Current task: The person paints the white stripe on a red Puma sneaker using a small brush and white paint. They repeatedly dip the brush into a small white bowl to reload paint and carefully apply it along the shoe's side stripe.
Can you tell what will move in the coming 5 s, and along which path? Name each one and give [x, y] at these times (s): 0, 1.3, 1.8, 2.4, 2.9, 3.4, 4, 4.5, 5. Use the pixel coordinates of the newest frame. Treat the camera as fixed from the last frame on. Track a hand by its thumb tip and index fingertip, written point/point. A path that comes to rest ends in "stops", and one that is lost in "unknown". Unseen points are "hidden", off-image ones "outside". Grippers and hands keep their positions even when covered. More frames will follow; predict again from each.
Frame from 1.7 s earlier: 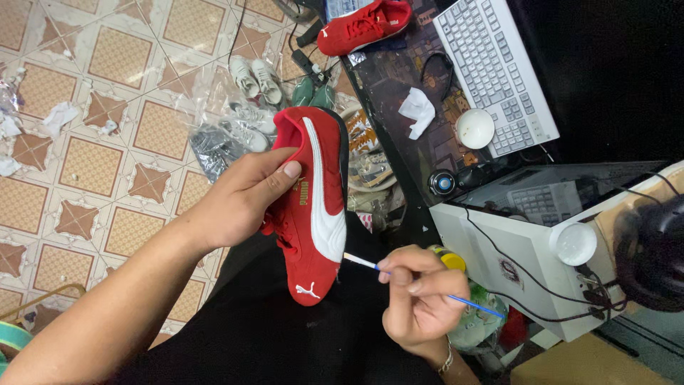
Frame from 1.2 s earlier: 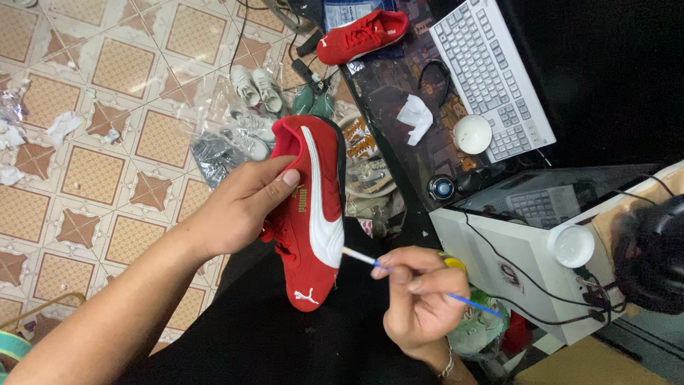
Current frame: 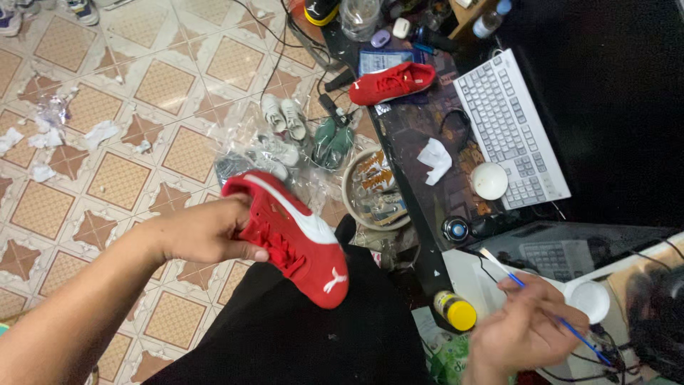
red Puma sneaker with white stripe: [291, 235] [308, 220] [298, 208] [296, 211] [298, 215] [299, 219] [333, 233] [395, 255] [393, 254]
small blue-handled paintbrush: [545, 306] [641, 384] [601, 345] [595, 342] [619, 349] [596, 339] [638, 365] [488, 321] [483, 305]
left hand: [264, 253]/[264, 245] [281, 216]/[291, 216] [270, 200]/[273, 199] [264, 200]/[267, 200] [264, 201]/[267, 201] [268, 203]/[271, 203] [312, 210]/[320, 215] [379, 240]/[393, 244] [373, 248]/[390, 252]
right hand: [533, 284]/[542, 303] [634, 356]/[647, 376] [597, 326]/[605, 335] [592, 323]/[598, 331] [607, 325]/[618, 338] [592, 322]/[595, 324] [630, 342]/[637, 353] [473, 302]/[496, 316] [462, 284]/[487, 297]

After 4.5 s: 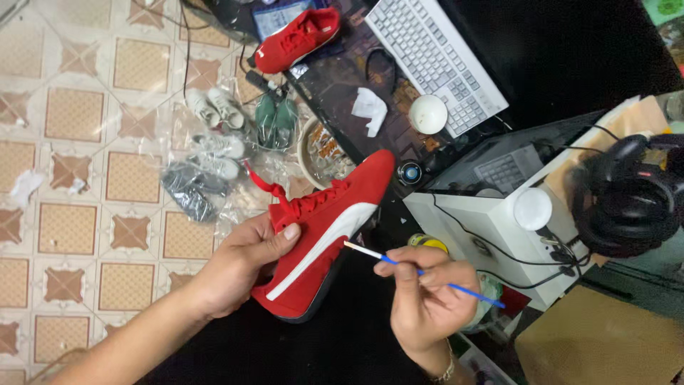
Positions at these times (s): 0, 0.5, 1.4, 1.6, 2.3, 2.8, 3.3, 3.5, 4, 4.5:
small blue-handled paintbrush: [424, 275] [414, 262] [421, 278] [405, 295] [416, 288] [423, 281] [426, 282] [422, 292] [428, 281] [419, 287]
left hand: [295, 227]/[320, 223] [287, 239]/[315, 234] [290, 247]/[316, 243] [291, 246]/[317, 243] [294, 250]/[321, 242] [292, 251]/[318, 240] [293, 251]/[320, 244] [293, 251]/[319, 244] [291, 250]/[315, 240] [293, 248]/[313, 238]
right hand: [406, 260]/[431, 268] [391, 245]/[416, 252] [391, 257]/[416, 268] [375, 268]/[403, 281] [390, 258]/[416, 269] [392, 255]/[418, 267] [395, 253]/[419, 267] [390, 257]/[416, 272] [395, 253]/[422, 269] [384, 259]/[412, 272]

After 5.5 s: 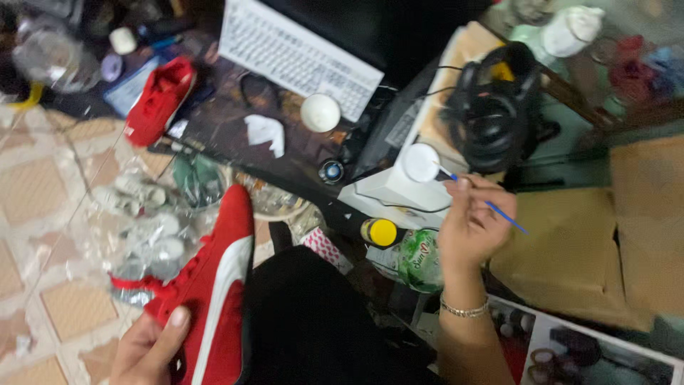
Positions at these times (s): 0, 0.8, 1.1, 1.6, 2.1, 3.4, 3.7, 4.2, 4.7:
red Puma sneaker with white stripe: [210, 294] [205, 273] [203, 272] [204, 273] [214, 275] [239, 288] stops
small blue-handled paintbrush: [480, 198] [462, 194] [468, 195] [463, 195] [467, 194] [342, 271] [327, 291] [334, 288] [325, 319]
left hand: [182, 318]/[195, 299] [166, 295]/[166, 278] [168, 295]/[167, 278] [165, 297]/[163, 280] [177, 297]/[182, 288] [198, 297]/[227, 287] [197, 300]/[224, 290] [197, 304]/[228, 282] [205, 302]/[232, 287]
right hand: [462, 182]/[475, 190] [447, 183]/[451, 188] [453, 185]/[457, 187] [449, 187]/[454, 190] [452, 185]/[460, 188] [310, 258]/[331, 263] [293, 277]/[317, 283] [294, 281]/[318, 283] [289, 306]/[312, 305]

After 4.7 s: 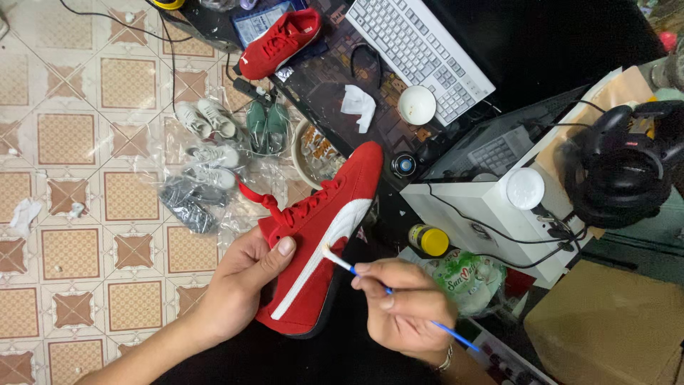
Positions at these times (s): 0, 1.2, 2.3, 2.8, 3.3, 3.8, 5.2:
red Puma sneaker with white stripe: [316, 242] [318, 244] [319, 243] [317, 242] [314, 242] [285, 243] [266, 230]
small blue-handled paintbrush: [402, 301] [407, 296] [414, 289] [431, 276] [426, 271] [515, 267] [543, 224]
left hand: [288, 242]/[309, 239] [290, 246]/[315, 240] [292, 246]/[317, 241] [288, 247]/[306, 243] [280, 248]/[276, 267] [258, 248]/[271, 234] [235, 249]/[238, 224]
right hand: [367, 276]/[395, 282] [374, 272]/[403, 281] [382, 259]/[408, 271] [401, 246]/[425, 261] [399, 242]/[423, 259] [490, 234]/[511, 254] [528, 202]/[535, 214]

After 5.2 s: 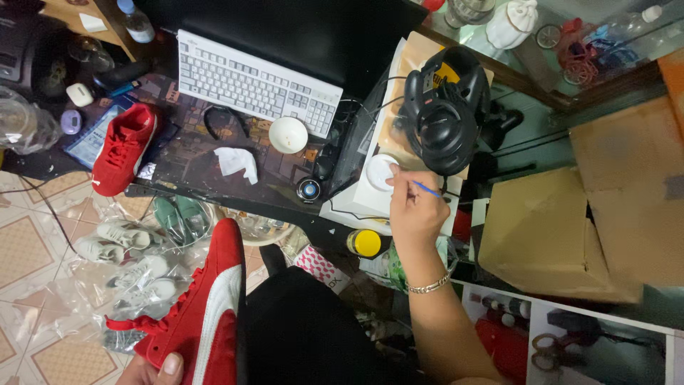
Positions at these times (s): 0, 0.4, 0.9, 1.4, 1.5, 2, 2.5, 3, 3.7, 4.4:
red Puma sneaker with white stripe: [203, 315] [203, 316] [205, 316] [204, 317] [205, 317] [206, 314] [206, 316] [216, 318] [214, 331] [209, 334]
small blue-handled paintbrush: [415, 183] [413, 187] [414, 192] [425, 190] [423, 189] [422, 187] [431, 174] [380, 234] [299, 285] [306, 280]
left hand: [175, 356]/[172, 326] [177, 357]/[174, 324] [177, 356]/[174, 324] [175, 359]/[174, 326] [176, 360]/[175, 326] [178, 356]/[178, 323] [179, 358]/[180, 323] [176, 329]/[216, 311] [175, 336]/[213, 317] [168, 342]/[212, 314]
right hand: [395, 170]/[405, 177] [392, 179]/[400, 184] [393, 185]/[397, 188] [403, 188]/[416, 187] [403, 188]/[416, 187] [409, 185]/[414, 183] [409, 171]/[424, 173] [366, 221]/[384, 229] [271, 284]/[291, 278] [278, 275]/[299, 275]

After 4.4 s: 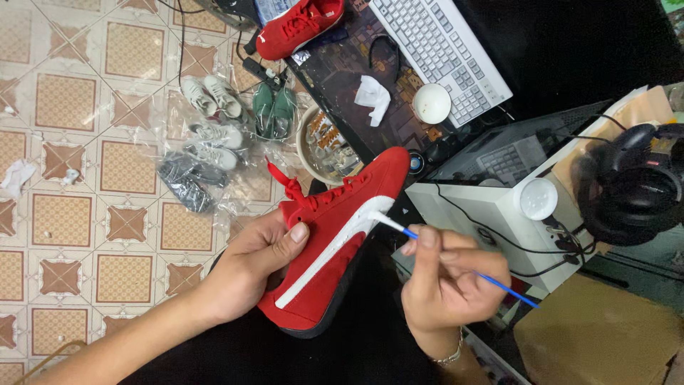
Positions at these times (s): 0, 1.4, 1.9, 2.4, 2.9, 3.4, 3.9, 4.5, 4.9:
small blue-handled paintbrush: [453, 259] [445, 264] [462, 258] [455, 269] [453, 276] [458, 275] [455, 277] [435, 283] [443, 277]
left hand: [302, 227]/[333, 227] [296, 224]/[329, 218] [293, 222]/[330, 217] [289, 219]/[327, 218] [291, 220]/[329, 221] [288, 218]/[326, 220] [286, 218]/[325, 224] [300, 228]/[333, 223] [299, 229]/[331, 226]
right hand: [425, 237]/[450, 251] [421, 239]/[450, 251] [430, 238]/[458, 250] [426, 249]/[456, 261] [424, 255]/[453, 267] [429, 255]/[455, 266] [424, 258]/[453, 270] [401, 262]/[434, 269] [416, 248]/[445, 261]

